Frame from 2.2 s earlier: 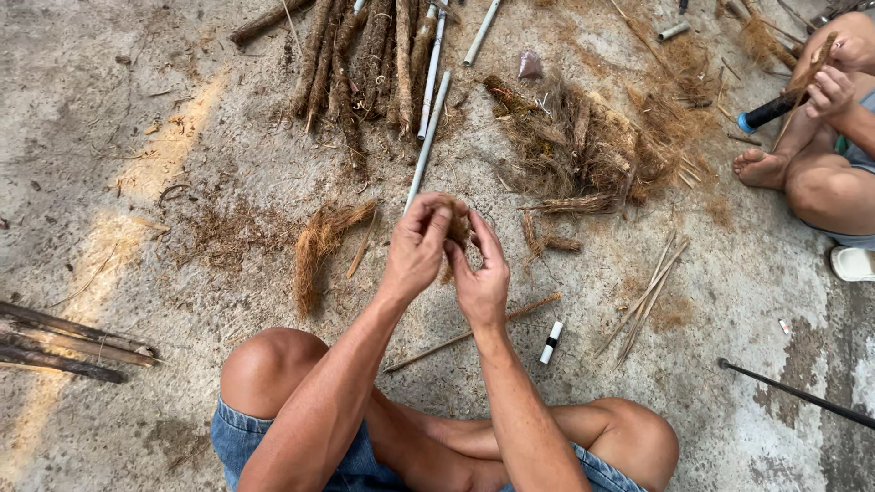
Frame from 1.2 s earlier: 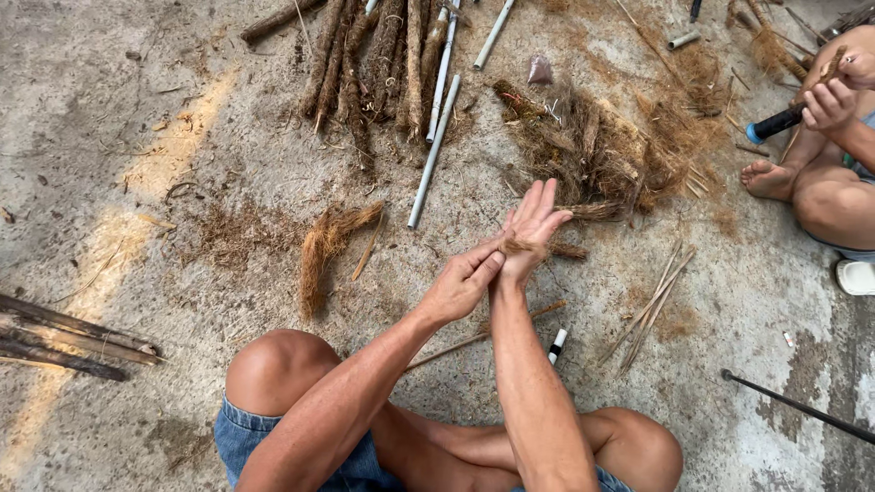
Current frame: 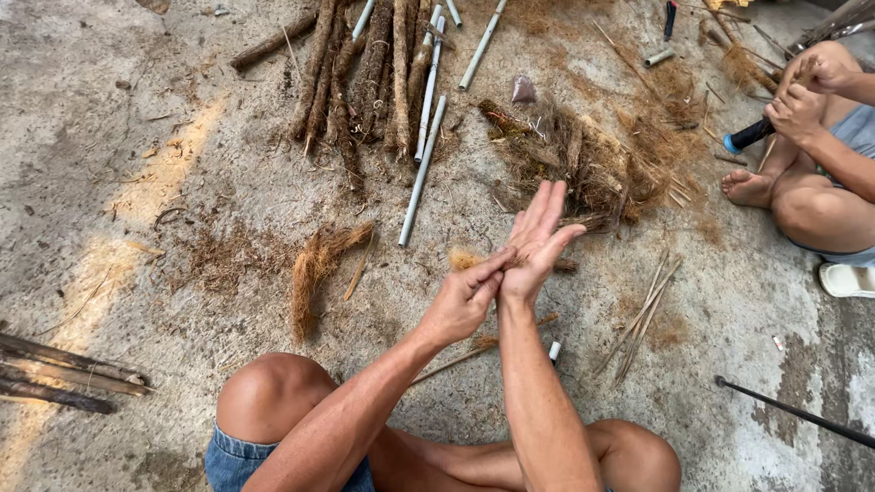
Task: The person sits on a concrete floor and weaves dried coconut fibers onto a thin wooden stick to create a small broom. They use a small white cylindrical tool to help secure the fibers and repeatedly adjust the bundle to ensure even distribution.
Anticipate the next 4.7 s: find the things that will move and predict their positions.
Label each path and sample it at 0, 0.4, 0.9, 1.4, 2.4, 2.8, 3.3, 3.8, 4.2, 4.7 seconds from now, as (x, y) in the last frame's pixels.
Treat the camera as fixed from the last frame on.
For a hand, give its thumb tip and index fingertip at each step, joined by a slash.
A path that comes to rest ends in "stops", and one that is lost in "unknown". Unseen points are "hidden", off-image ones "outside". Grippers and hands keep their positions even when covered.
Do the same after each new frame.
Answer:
small bundle of brown coconut fibers: (481, 261) (464, 245) (477, 263) (510, 257) (458, 241) (499, 258) (492, 243) (468, 238) (469, 243) (494, 230)
left hand: (501, 282)/(514, 258) (463, 238)/(463, 219) (456, 231)/(460, 198) (494, 273)/(500, 258) (435, 228)/(450, 209) (474, 264)/(487, 234) (478, 268)/(483, 253) (428, 224)/(429, 202) (475, 268)/(485, 244) (478, 269)/(481, 260)
right hand: (583, 238)/(566, 183) (469, 265)/(473, 240) (503, 283)/(472, 245) (560, 240)/(537, 202) (456, 272)/(447, 251) (525, 251)/(506, 217) (539, 244)/(510, 215) (454, 279)/(450, 261) (516, 267)/(492, 239) (529, 245)/(509, 222)

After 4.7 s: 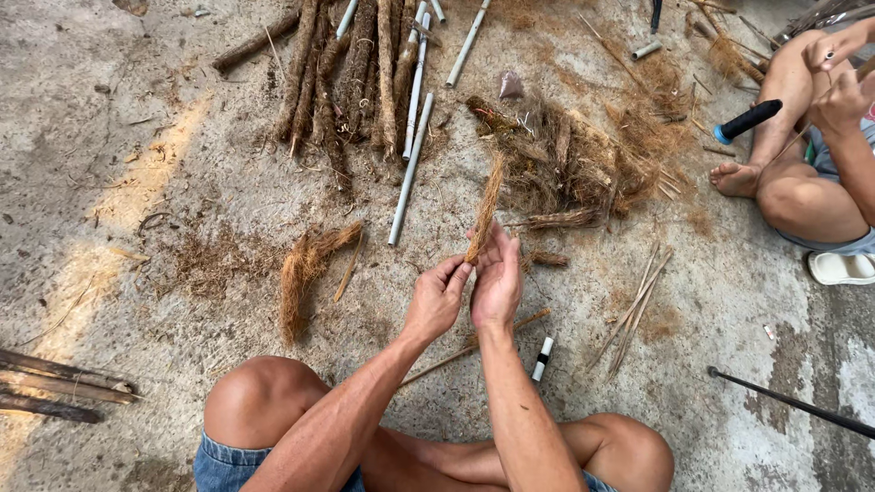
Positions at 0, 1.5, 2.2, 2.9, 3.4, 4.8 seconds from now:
small bundle of brown coconut fibers: (481, 230) (444, 258) (477, 248) (398, 239) (450, 208) (481, 254)
left hand: (467, 269)/(469, 260) (421, 220)/(419, 194) (467, 258)/(477, 245) (370, 198)/(379, 185) (445, 243)/(431, 201) (230, 241)/(227, 248)
right hand: (517, 243)/(496, 222) (453, 256)/(440, 241) (539, 225)/(508, 181) (413, 292)/(417, 283) (443, 216)/(436, 208) (488, 230)/(489, 211)

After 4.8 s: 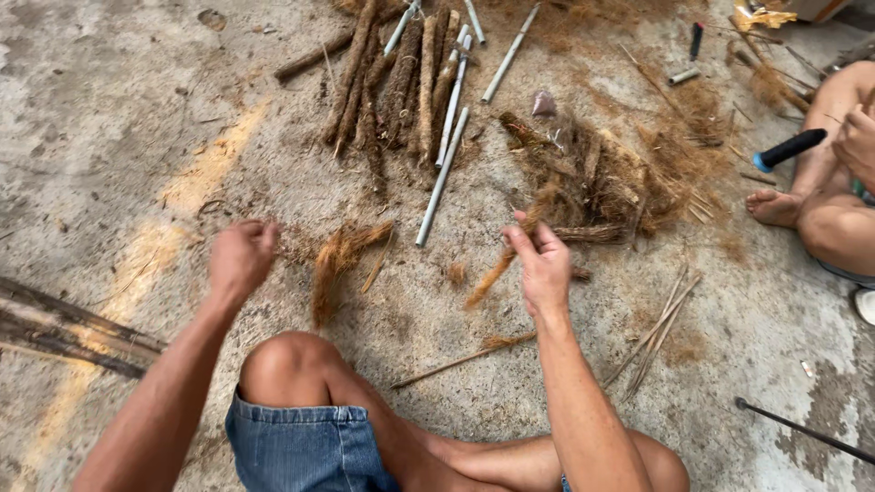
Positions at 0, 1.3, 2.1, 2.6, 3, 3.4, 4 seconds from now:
small bundle of brown coconut fibers: (506, 257) (454, 252) (491, 226) (510, 241) (525, 253) (489, 234) (519, 238)
left hand: (272, 233)/(269, 240) (498, 222)/(497, 182) (489, 224)/(493, 202) (479, 232)/(489, 204) (514, 265)/(523, 246) (481, 226)/(487, 208) (503, 260)/(510, 232)
right hand: (514, 233)/(516, 216) (544, 255)/(518, 203) (495, 242)/(495, 214) (533, 250)/(509, 209) (582, 226)/(568, 189) (488, 253)/(487, 235) (562, 233)/(549, 198)

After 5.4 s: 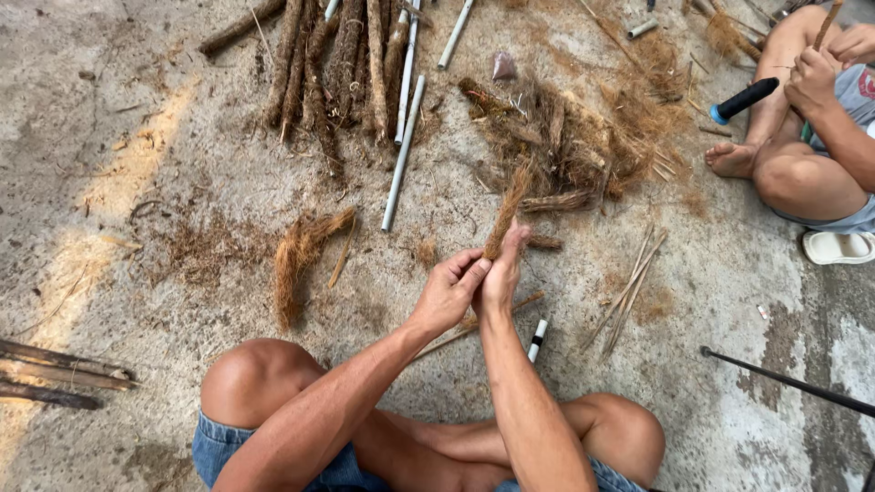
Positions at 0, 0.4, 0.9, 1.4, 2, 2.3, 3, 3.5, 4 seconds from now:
small bundle of brown coconut fibers: (502, 225) (472, 256) (509, 242) (472, 251) (506, 260) (455, 227) (423, 240) (439, 257) (447, 257)
left hand: (485, 265)/(490, 253) (450, 218)/(451, 194) (495, 268)/(500, 234) (467, 246)/(464, 222) (493, 277)/(502, 251) (448, 222)/(456, 211) (405, 199)/(407, 191) (445, 230)/(441, 215) (449, 237)/(452, 226)
right hand: (530, 236)/(519, 219) (487, 236)/(473, 225) (566, 216)/(549, 174) (486, 250)/(481, 234) (571, 233)/(553, 180) (465, 258)/(480, 221) (444, 285)/(457, 258) (444, 240)/(450, 222) (461, 242)/(462, 229)

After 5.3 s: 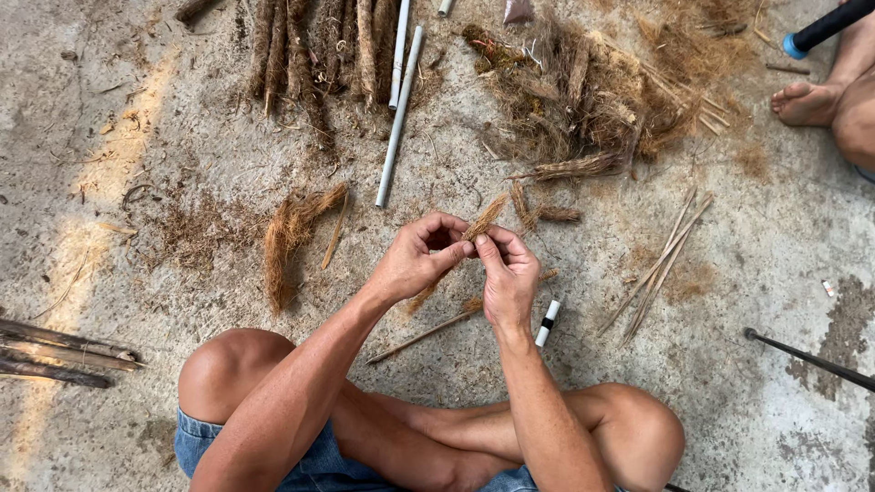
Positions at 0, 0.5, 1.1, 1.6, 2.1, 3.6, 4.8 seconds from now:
small bundle of brown coconut fibers: (465, 243) (461, 259) (462, 247) (461, 246) (460, 249) (464, 263) (463, 258)
left hand: (468, 249)/(467, 233) (466, 245)/(470, 240) (456, 231)/(456, 231) stops
right hand: (482, 241)/(483, 229) (486, 244)/(488, 232) (459, 248)/(466, 231) (460, 246)/(468, 236) (458, 249)/(463, 239) (473, 243)/(473, 234) (461, 251)/(468, 233)

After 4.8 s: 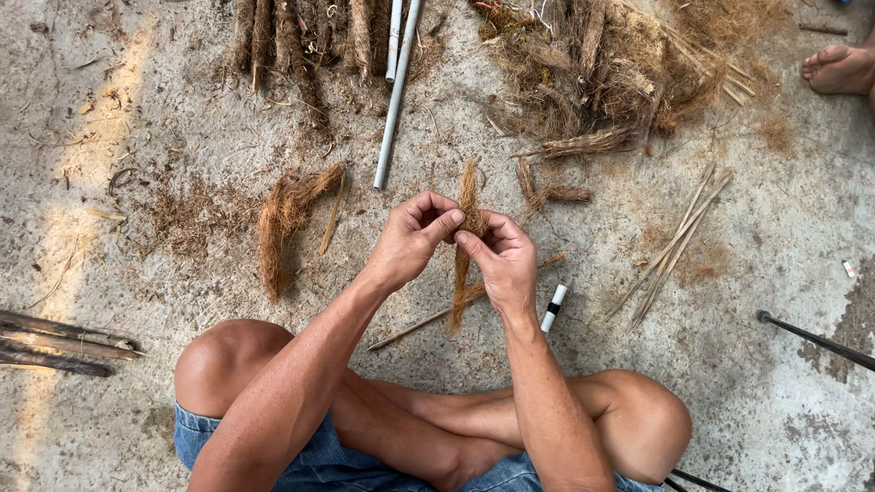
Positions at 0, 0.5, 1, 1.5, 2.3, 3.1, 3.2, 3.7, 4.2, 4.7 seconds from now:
small bundle of brown coconut fibers: (466, 242) (467, 244) (478, 245) (470, 245) (465, 261) (461, 255) (464, 257) (468, 241) (450, 223) (466, 206)
left hand: (459, 216)/(461, 215) (460, 224)/(462, 215) (465, 228)/(466, 216) (466, 228)/(465, 217) (467, 221)/(475, 223) (466, 225)/(470, 224) (470, 230)/(473, 229) (464, 221)/(465, 218) (443, 196)/(440, 186) (459, 223)/(458, 216)
right hand: (464, 235)/(472, 215) (475, 237)/(480, 226) (486, 228)/(490, 217) (482, 227)/(484, 219) (491, 224)/(492, 219) (480, 236)/(485, 218) (486, 231)/(488, 219) (469, 240)/(478, 209) (457, 238)/(462, 218) (471, 232)/(496, 196)

